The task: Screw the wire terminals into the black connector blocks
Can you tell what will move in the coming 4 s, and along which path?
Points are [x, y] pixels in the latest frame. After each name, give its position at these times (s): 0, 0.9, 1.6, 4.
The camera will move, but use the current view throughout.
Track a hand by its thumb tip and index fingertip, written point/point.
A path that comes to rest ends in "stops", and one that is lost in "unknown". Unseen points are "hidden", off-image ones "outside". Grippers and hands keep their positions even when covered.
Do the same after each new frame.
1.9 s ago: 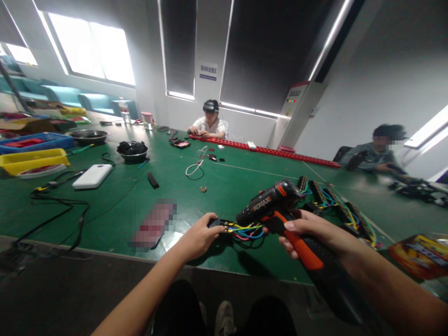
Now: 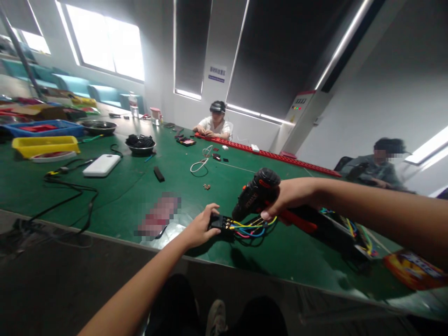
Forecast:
black and orange cordless drill: [280, 205] [278, 201] [283, 200] [381, 295]
black connector block with colored wires: [236, 226] [238, 226] [238, 226] [280, 190]
left hand: [218, 230]/[219, 208] [217, 230]/[216, 209] [217, 230]/[219, 211] [263, 203]/[261, 200]
right hand: [263, 222]/[263, 213] [259, 215]/[258, 209] [270, 207]/[262, 201] [374, 306]/[344, 288]

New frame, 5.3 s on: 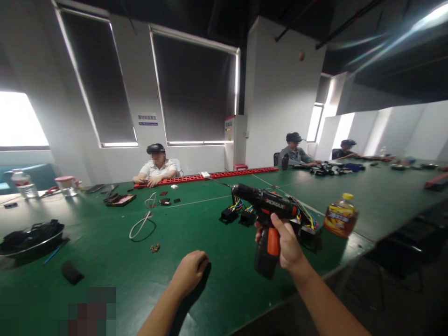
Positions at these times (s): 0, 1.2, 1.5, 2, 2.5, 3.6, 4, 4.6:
black and orange cordless drill: [269, 220] [283, 262] [294, 261] [317, 268] [361, 271] [327, 246] [327, 240] [331, 240]
left hand: [206, 260]/[208, 265] [210, 262]/[210, 269] [210, 263]/[210, 269] [210, 263]/[210, 268] [211, 263]/[210, 269] [211, 264]/[209, 268] [210, 263]/[209, 269] [208, 259]/[210, 255]
right hand: [270, 213]/[265, 217] [290, 259]/[274, 259] [300, 259]/[283, 257] [317, 276]/[321, 265] [377, 281]/[369, 264] [333, 248]/[330, 239] [335, 242]/[333, 233] [311, 234]/[311, 221]

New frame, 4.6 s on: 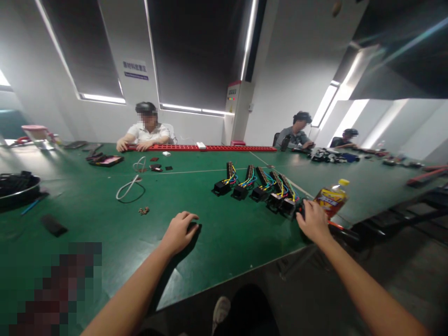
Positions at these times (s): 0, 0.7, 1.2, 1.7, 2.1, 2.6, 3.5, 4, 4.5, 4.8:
black connector block with colored wires: [225, 182] [229, 181] [228, 181] [219, 179] [207, 177] stops
black connector block with colored wires: [244, 186] [244, 186] [243, 185] [228, 184] [220, 184] stops
black connector block with colored wires: [262, 189] [262, 189] [262, 189] [262, 189] [262, 189] [253, 188] [221, 191] stops
black connector block with colored wires: [277, 195] [277, 195] [277, 195] [277, 195] [277, 195] [277, 195] [274, 195] [235, 202] [228, 198] [228, 197]
black connector block with colored wires: [288, 201] [288, 201] [288, 201] [288, 201] [288, 201] [288, 201] [288, 201] [296, 197] [287, 205] [261, 218]
left hand: [197, 226]/[199, 222] [236, 201]/[233, 188] [238, 196]/[235, 188] [216, 193]/[215, 186] [223, 191]/[227, 180] [241, 198]/[242, 193] [267, 209]/[265, 203] [216, 211]/[214, 207] [208, 205]/[206, 203] [209, 204]/[206, 202]
right hand: [299, 213]/[302, 201] [259, 232]/[258, 229] [259, 232]/[259, 228] [260, 232]/[258, 228] [259, 232]/[258, 228] [259, 232]/[258, 228] [260, 233]/[259, 228] [275, 213]/[286, 200] [263, 221]/[269, 209] [224, 236]/[232, 218]

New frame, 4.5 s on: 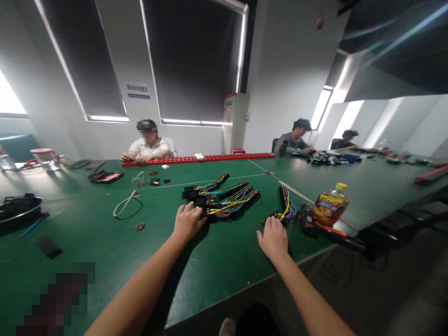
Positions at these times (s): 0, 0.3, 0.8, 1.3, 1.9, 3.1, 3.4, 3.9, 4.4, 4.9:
black and orange cordless drill: [322, 229] [322, 229] [322, 229] [322, 229] [322, 229] [297, 227] [290, 227] [301, 234] [235, 261] [223, 265]
black connector block with colored wires: [223, 209] [223, 208] [223, 210] [219, 208] [211, 213] stops
black connector block with colored wires: [284, 214] [257, 228] [231, 231] [220, 230] [215, 231] [205, 258] [201, 256] [204, 257] [196, 259] [193, 261]
left hand: [204, 217]/[202, 215] [205, 216]/[202, 214] [201, 218]/[197, 216] [192, 216]/[188, 213] [185, 249]/[191, 226] [165, 277]/[170, 255] [165, 276]/[168, 250] [165, 278]/[167, 251] [163, 277]/[163, 255] [165, 277]/[163, 256]
right hand: [261, 232]/[267, 219] [220, 250]/[228, 230] [186, 266]/[198, 238] [172, 260]/[180, 235] [303, 231]/[302, 219] unknown

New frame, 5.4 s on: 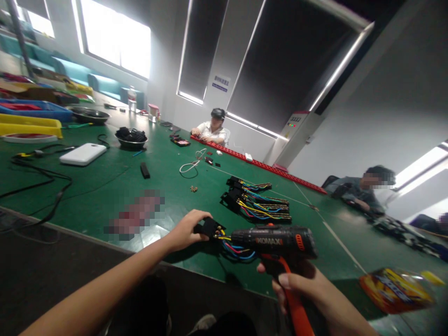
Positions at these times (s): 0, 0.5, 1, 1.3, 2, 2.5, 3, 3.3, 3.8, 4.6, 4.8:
black and orange cordless drill: [281, 259] [284, 254] [277, 242] [278, 237] [283, 234] [278, 232] [279, 232] [279, 224] [268, 214] [272, 211] [273, 213]
right hand: [279, 275]/[265, 265] [274, 276]/[268, 261] [261, 262]/[245, 234] [263, 254]/[261, 244] [271, 249]/[267, 241] [263, 244]/[260, 237] [266, 245]/[261, 236] [269, 244]/[263, 233] [277, 238]/[245, 217] [273, 236]/[269, 230] [274, 237]/[265, 229]

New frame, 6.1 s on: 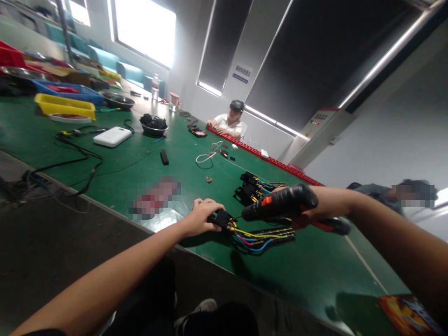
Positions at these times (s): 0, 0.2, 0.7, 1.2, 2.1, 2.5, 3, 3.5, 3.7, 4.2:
black and orange cordless drill: [294, 206] [289, 203] [290, 205] [299, 209] [295, 228] [297, 228] [289, 230] [290, 251] [292, 253] [285, 259]
black connector block with colored wires: [242, 232] [242, 232] [241, 232] [240, 231] [240, 231] [239, 231] [238, 231] [236, 230] stops
right hand: [298, 231]/[274, 216] [288, 226]/[262, 210] [289, 227]/[261, 207] [297, 232]/[267, 206] [287, 250]/[261, 221] [289, 249]/[262, 218] [276, 248]/[254, 218] [270, 265]/[259, 237] [270, 262]/[268, 252] [272, 253]/[266, 273]

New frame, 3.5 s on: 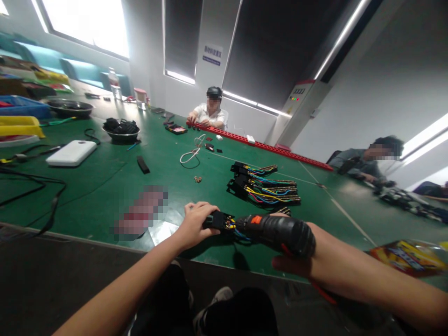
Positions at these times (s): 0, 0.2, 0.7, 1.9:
black and orange cordless drill: [290, 245] [293, 245] [287, 253] [288, 218]
right hand: [273, 265]/[257, 235] [273, 261]/[269, 248] [272, 253]/[270, 270] [273, 237]/[270, 228]

